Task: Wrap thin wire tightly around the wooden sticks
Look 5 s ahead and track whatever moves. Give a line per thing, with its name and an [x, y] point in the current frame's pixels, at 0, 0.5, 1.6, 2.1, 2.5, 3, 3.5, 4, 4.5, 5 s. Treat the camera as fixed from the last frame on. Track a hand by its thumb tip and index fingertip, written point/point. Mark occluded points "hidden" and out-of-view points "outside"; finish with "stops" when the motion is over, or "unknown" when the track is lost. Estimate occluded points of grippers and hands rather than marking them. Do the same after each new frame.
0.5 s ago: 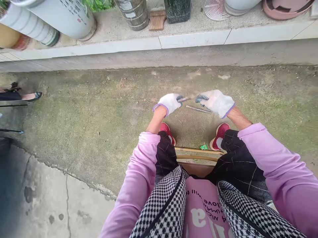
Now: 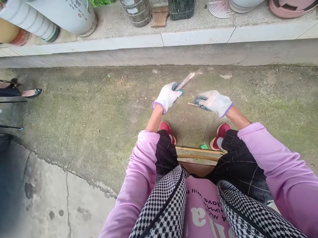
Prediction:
thick wooden stick: [182, 85] hidden [193, 120] [190, 120] [189, 118] [187, 115] [187, 111] [193, 91] [202, 109] [189, 96]
thin wooden stick: [197, 106] [203, 112] [207, 138] [204, 131] [207, 141] [201, 136] [217, 137] [203, 119] [211, 117] [195, 121]
right hand: [198, 102]/[196, 106] [203, 100]/[200, 102] [196, 122]/[197, 122] [200, 122]/[198, 122] [199, 126]/[199, 126] [196, 126]/[198, 126] [198, 118]/[202, 119] [201, 104]/[201, 106] [208, 101]/[209, 102] [194, 101]/[197, 102]

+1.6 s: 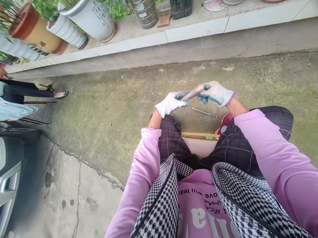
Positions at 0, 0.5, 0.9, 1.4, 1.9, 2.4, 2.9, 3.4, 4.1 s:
thick wooden stick: [190, 95] [190, 100] [189, 97] [187, 95] [185, 86] [192, 74] [200, 89] [187, 75] [186, 70]
thin wooden stick: [204, 112] [203, 109] [205, 115] [198, 109] [214, 109] [200, 95] [209, 93] [193, 96] [200, 90]
left hand: [188, 101]/[190, 95] [187, 106]/[189, 102] unknown
right hand: [194, 96]/[195, 97] [198, 98]/[197, 100] [197, 100]/[197, 101] [193, 99]/[195, 99] [196, 93]/[199, 93] [198, 80]/[198, 83] [205, 78]/[206, 80] [191, 77]/[194, 78] [191, 76]/[193, 78]

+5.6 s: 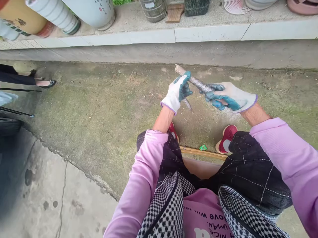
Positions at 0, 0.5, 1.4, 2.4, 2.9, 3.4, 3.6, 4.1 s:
thick wooden stick: [198, 83] [199, 87] [200, 82] [207, 98] [211, 89] [208, 82] [214, 75] [255, 44]
thin wooden stick: [188, 104] [194, 100] [195, 104] [194, 105] hidden hidden hidden [193, 96]
left hand: [187, 68]/[187, 75] [192, 71]/[189, 78] [194, 72]/[193, 75] [195, 94]/[196, 93] [198, 99]/[200, 98] [198, 97]/[202, 97] [200, 103]/[201, 105] [199, 72]/[208, 81]
right hand: [203, 98]/[203, 94] [203, 99]/[209, 98] [202, 91]/[204, 91] [215, 104]/[218, 105] [214, 96]/[217, 96] [210, 90]/[214, 89] [214, 83]/[217, 85] [248, 55]/[243, 57]

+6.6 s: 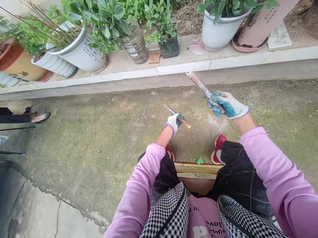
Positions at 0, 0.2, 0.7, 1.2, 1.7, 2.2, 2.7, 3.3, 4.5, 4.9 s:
thick wooden stick: [206, 91] [200, 93] [190, 103] [185, 106] [186, 105] [185, 106] [189, 107] [195, 106] [189, 111] [196, 120]
thin wooden stick: [178, 116] [181, 107] [192, 122] [187, 138] [185, 137] [184, 138] [189, 137] [194, 134] [189, 134] [190, 132]
left hand: [182, 113]/[178, 113] [180, 111]/[174, 107] [186, 107]/[184, 99] [188, 109]/[187, 105] [186, 105]/[185, 105] [185, 100]/[182, 106] [189, 104]/[187, 106] [192, 108]/[190, 108] [188, 114]/[187, 117] unknown
right hand: [207, 99]/[207, 99] [201, 100]/[202, 101] [189, 108]/[193, 107] [185, 112]/[191, 112] [186, 110]/[191, 111] [184, 111]/[190, 112] [189, 116]/[194, 113] [197, 115]/[199, 113] [193, 119]/[195, 117] [196, 122]/[198, 120]

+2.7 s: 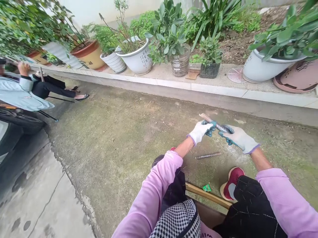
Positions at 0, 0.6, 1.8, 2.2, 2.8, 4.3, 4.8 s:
thick wooden stick: [218, 126] [225, 127] [217, 130] [219, 141] [226, 128] [216, 141] hidden
thin wooden stick: [209, 155] [217, 155] [210, 153] [212, 150] [214, 146] [201, 142] [202, 143]
left hand: [217, 123]/[215, 125] [221, 128]/[219, 127] [214, 133]/[213, 135] unknown
right hand: [216, 134]/[221, 133] [228, 136]/[228, 135] [222, 138]/[222, 138] [220, 143]/[221, 142] [223, 132]/[227, 135] [218, 144]/[217, 150] unknown

